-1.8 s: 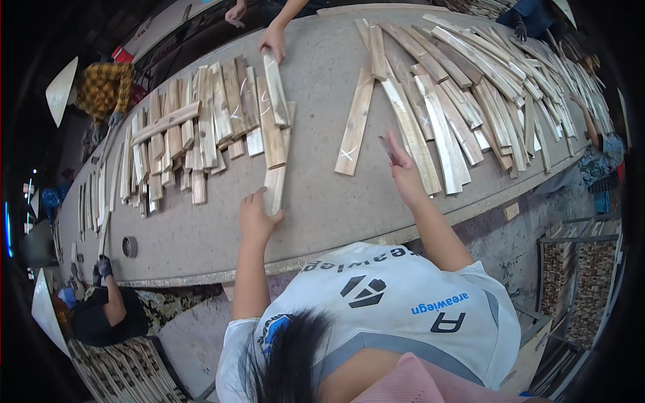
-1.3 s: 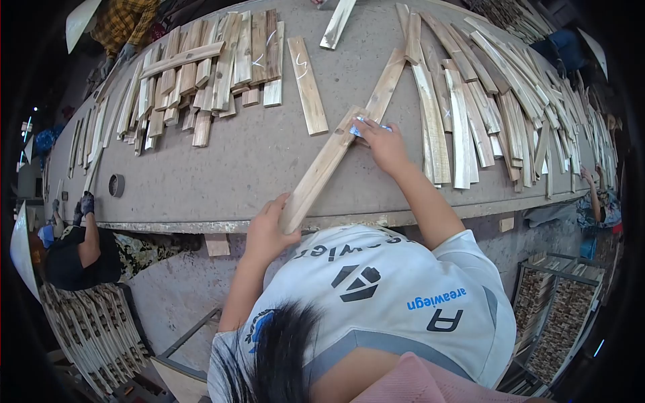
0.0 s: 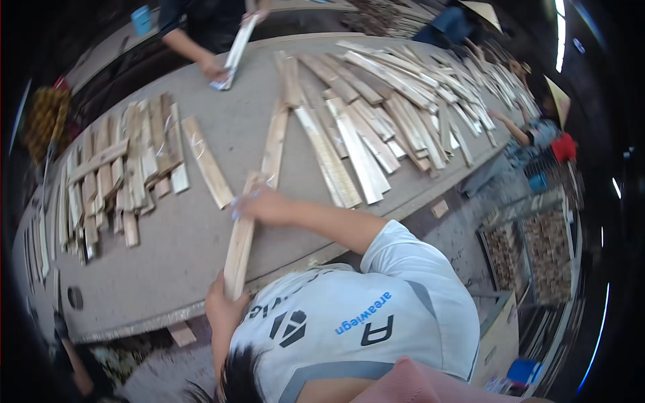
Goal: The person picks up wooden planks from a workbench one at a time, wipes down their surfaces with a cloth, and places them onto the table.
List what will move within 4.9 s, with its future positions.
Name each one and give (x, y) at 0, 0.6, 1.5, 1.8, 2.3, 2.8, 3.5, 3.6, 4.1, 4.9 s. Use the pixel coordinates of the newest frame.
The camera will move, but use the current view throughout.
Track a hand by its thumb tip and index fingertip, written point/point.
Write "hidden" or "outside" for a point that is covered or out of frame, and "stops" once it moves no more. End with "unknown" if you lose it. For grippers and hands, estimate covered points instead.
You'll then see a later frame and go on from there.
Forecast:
folded sandpaper sheet: (242, 204) (260, 190) (232, 238) (232, 212) (233, 247) (225, 213) (222, 240) (227, 238) (236, 221) (239, 252)
tan wooden plank with chalk mark: (242, 237) (242, 245) (235, 257) (231, 260) (232, 260) (226, 260) (225, 259) (228, 259) (234, 255) (240, 243)
left hand: (245, 294)/(221, 271) (245, 299)/(223, 282) (234, 301)/(232, 287) (230, 300)/(236, 291) (235, 302)/(231, 283) (224, 297)/(230, 299) (219, 296)/(230, 299) (224, 296)/(231, 299) (239, 302)/(232, 282) (241, 305)/(228, 283)
right hand: (250, 209)/(234, 205) (257, 226)/(234, 227) (247, 234)/(222, 235) (248, 206)/(225, 202) (248, 240)/(224, 242) (243, 212)/(222, 205) (242, 241)/(219, 243) (247, 235)/(222, 237) (254, 222)/(226, 220) (254, 263)/(230, 269)

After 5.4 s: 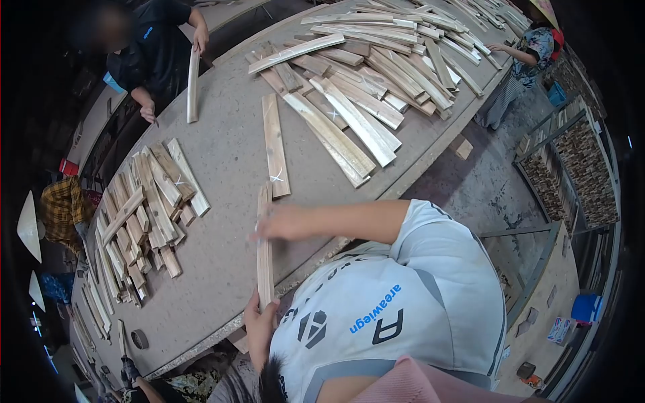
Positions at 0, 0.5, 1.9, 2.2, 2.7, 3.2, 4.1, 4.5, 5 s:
folded sandpaper sheet: (262, 231) (260, 201) (242, 208) (248, 212) (313, 128) (325, 146) (245, 265) (222, 286) (253, 159)
tan wooden plank with chalk mark: (265, 247) (263, 248) (257, 265) (249, 261) (246, 170) stops
plank with pale and reddish faces: (190, 178) (190, 178) (190, 178) (190, 178) (190, 178) (194, 181) (253, 283) (217, 288) (232, 198)
left hand: (276, 302)/(263, 284) (273, 303)/(268, 287) (256, 301)/(276, 290) (240, 300)/(271, 281) (233, 209)/(245, 195) (213, 218)/(203, 212) (282, 327)/(264, 311) (216, 323)/(235, 318) (244, 251)/(238, 230)
right hand: (273, 233)/(251, 238) (271, 209)/(250, 204) (261, 216)/(239, 215) (265, 209)/(245, 209) (321, 147)/(315, 113) (333, 164)/(323, 130) (258, 260)/(241, 262) (235, 270)/(208, 276) (264, 178)/(250, 137)

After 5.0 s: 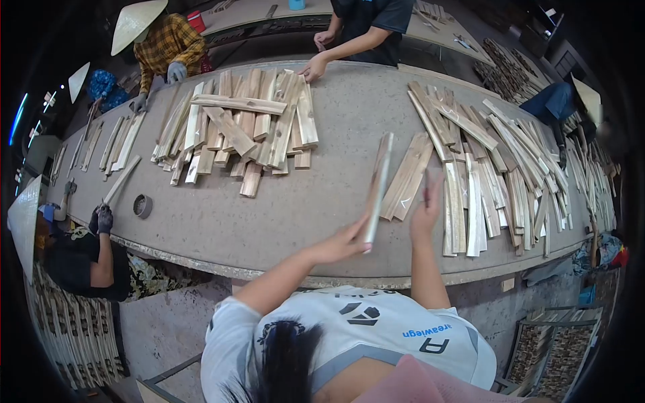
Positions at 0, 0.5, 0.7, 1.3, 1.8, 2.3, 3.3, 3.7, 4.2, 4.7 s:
folded sandpaper sheet: (428, 186) (485, 251) (474, 229) (446, 213) (452, 229) (350, 205) (317, 231) (319, 232) (332, 186) (331, 189)
plank with pale and reddish faces: (378, 191) (404, 163) stops
knotty wooden plank: hidden hidden hidden hidden (316, 124) (333, 213) (326, 224) (331, 223) (324, 224) (323, 226)
left hand: (367, 241)/(366, 219) (315, 154)/(301, 134) (313, 142)/(303, 131) (300, 147)/(286, 138) (296, 155)/(293, 144) (315, 247)/(331, 249) (298, 257)/(334, 251) (309, 272)/(320, 267) (298, 269)/(318, 259) (298, 270)/(316, 260)
right hand: (422, 204)/(441, 172) (473, 256)/(496, 240) (463, 243)/(482, 218) (441, 229)/(451, 199) (448, 243)/(458, 215) (367, 229)/(354, 201) (341, 237)/(317, 224) (341, 227)/(319, 218) (342, 203)/(326, 191) (343, 205)/(332, 190)

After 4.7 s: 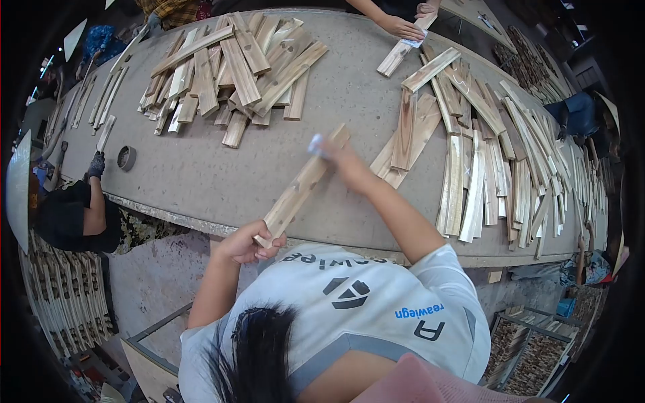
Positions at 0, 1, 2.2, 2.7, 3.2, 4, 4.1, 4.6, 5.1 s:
folded sandpaper sheet: (317, 145) (338, 146) (311, 169) (283, 198) (305, 182) (282, 206) (312, 174) (384, 138) (433, 198)
knotty wooden plank: (301, 186) (298, 182) (305, 181) (303, 176) (309, 182) (305, 177) (306, 177) (345, 153) (445, 160)
left hand: (268, 234)/(291, 224) (263, 228)/(280, 228) (284, 244)/(284, 216) (279, 240)/(285, 222) (283, 246)/(269, 196) (279, 241)/(276, 204) (280, 242)/(288, 215) (321, 226)/(325, 185) (260, 87)/(232, 69)
right hand: (329, 164)/(318, 146) (349, 166)/(331, 143) (322, 192)/(300, 179) (302, 202)/(285, 188) (305, 201)/(304, 178) (306, 211)/(283, 202) (320, 198)/(299, 184) (391, 164)/(398, 122) (436, 222)/(451, 178)

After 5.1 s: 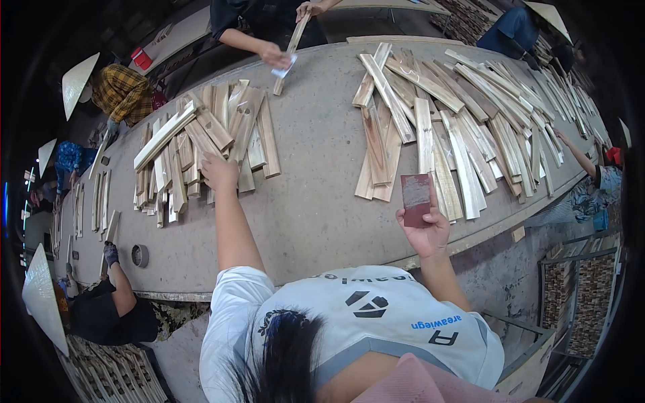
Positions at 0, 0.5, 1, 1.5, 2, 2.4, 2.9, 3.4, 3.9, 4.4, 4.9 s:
folded sandpaper sheet: (416, 199) (323, 212) (308, 246) (304, 241) (311, 199) (309, 200) (318, 174) (316, 179) (301, 212) (374, 142) (378, 167)
streaked wooden plank with chalk line: (205, 144) (310, 223) (319, 230) (303, 232) (303, 232) (302, 229) (301, 225) (301, 230) (302, 225) (351, 178) (351, 178)
pale cream wooden plank: (256, 148) (256, 148) (256, 148) (256, 148) (256, 148) (256, 148) (256, 148) (256, 148) (256, 148) (256, 148) (244, 155)
left hand: (233, 159)/(203, 151) (294, 277)/(277, 237) (304, 283)/(289, 261) (273, 259)/(296, 266) (272, 254)/(293, 264) (278, 255)/(289, 262) (287, 265)/(282, 260) (288, 265)/(286, 264) (286, 261)/(289, 259) (277, 174)/(259, 158) (246, 197)/(241, 191)
right hand: (427, 221)/(427, 174) (344, 231)/(319, 205) (329, 236)/(306, 235) (327, 226)/(301, 218) (321, 213)/(302, 199) (332, 196)/(308, 183) (332, 183)/(312, 177) (335, 183)/(315, 170) (326, 203)/(304, 191) (381, 163)/(375, 126) (381, 192)/(380, 151)

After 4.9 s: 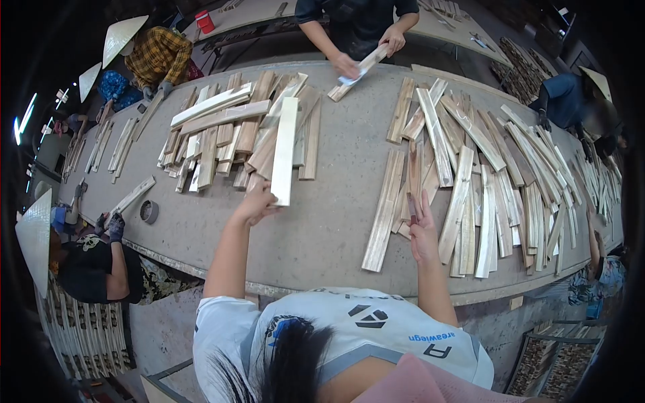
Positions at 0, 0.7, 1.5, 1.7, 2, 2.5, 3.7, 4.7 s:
folded sandpaper sheet: (413, 207) (325, 224) (328, 219) (381, 200) (423, 202) (363, 233) (332, 261) (349, 229)
pale cream wooden plank: (284, 151) (310, 236) (323, 230) (378, 190) (411, 153) stops
brown wooden plank with chalk mark: (285, 135) (285, 135) (285, 135) (285, 135) (288, 125) (326, 225) (337, 262) (306, 260)
left hand: (276, 194)/(272, 186) (272, 260)/(313, 273) (303, 284)/(304, 277) (350, 252)/(347, 221) (278, 164)/(269, 151) (294, 278)/(289, 246) (308, 311)/(301, 279) (278, 303)/(277, 272)
right hand: (409, 231)/(419, 191) (336, 235)/(316, 222) (344, 227)/(321, 214) (380, 217)/(380, 175) (416, 232)/(438, 186) (369, 250)/(353, 224) (344, 263)/(328, 253) (357, 248)/(344, 230)

